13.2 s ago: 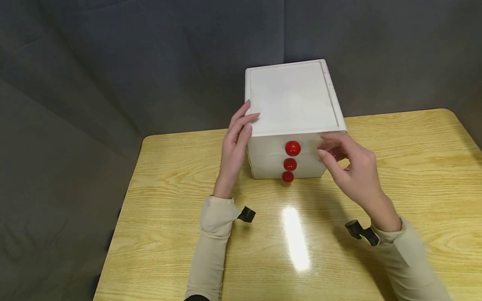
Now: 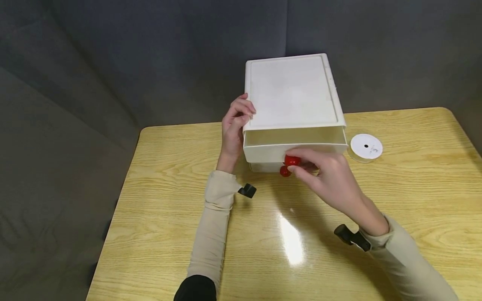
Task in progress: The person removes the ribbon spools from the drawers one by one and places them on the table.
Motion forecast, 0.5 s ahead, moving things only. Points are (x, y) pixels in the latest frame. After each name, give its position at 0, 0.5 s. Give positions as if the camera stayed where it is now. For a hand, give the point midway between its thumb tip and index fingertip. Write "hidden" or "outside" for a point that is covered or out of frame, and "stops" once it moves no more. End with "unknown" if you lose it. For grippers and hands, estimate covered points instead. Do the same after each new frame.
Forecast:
right hand: (287, 161) (286, 149)

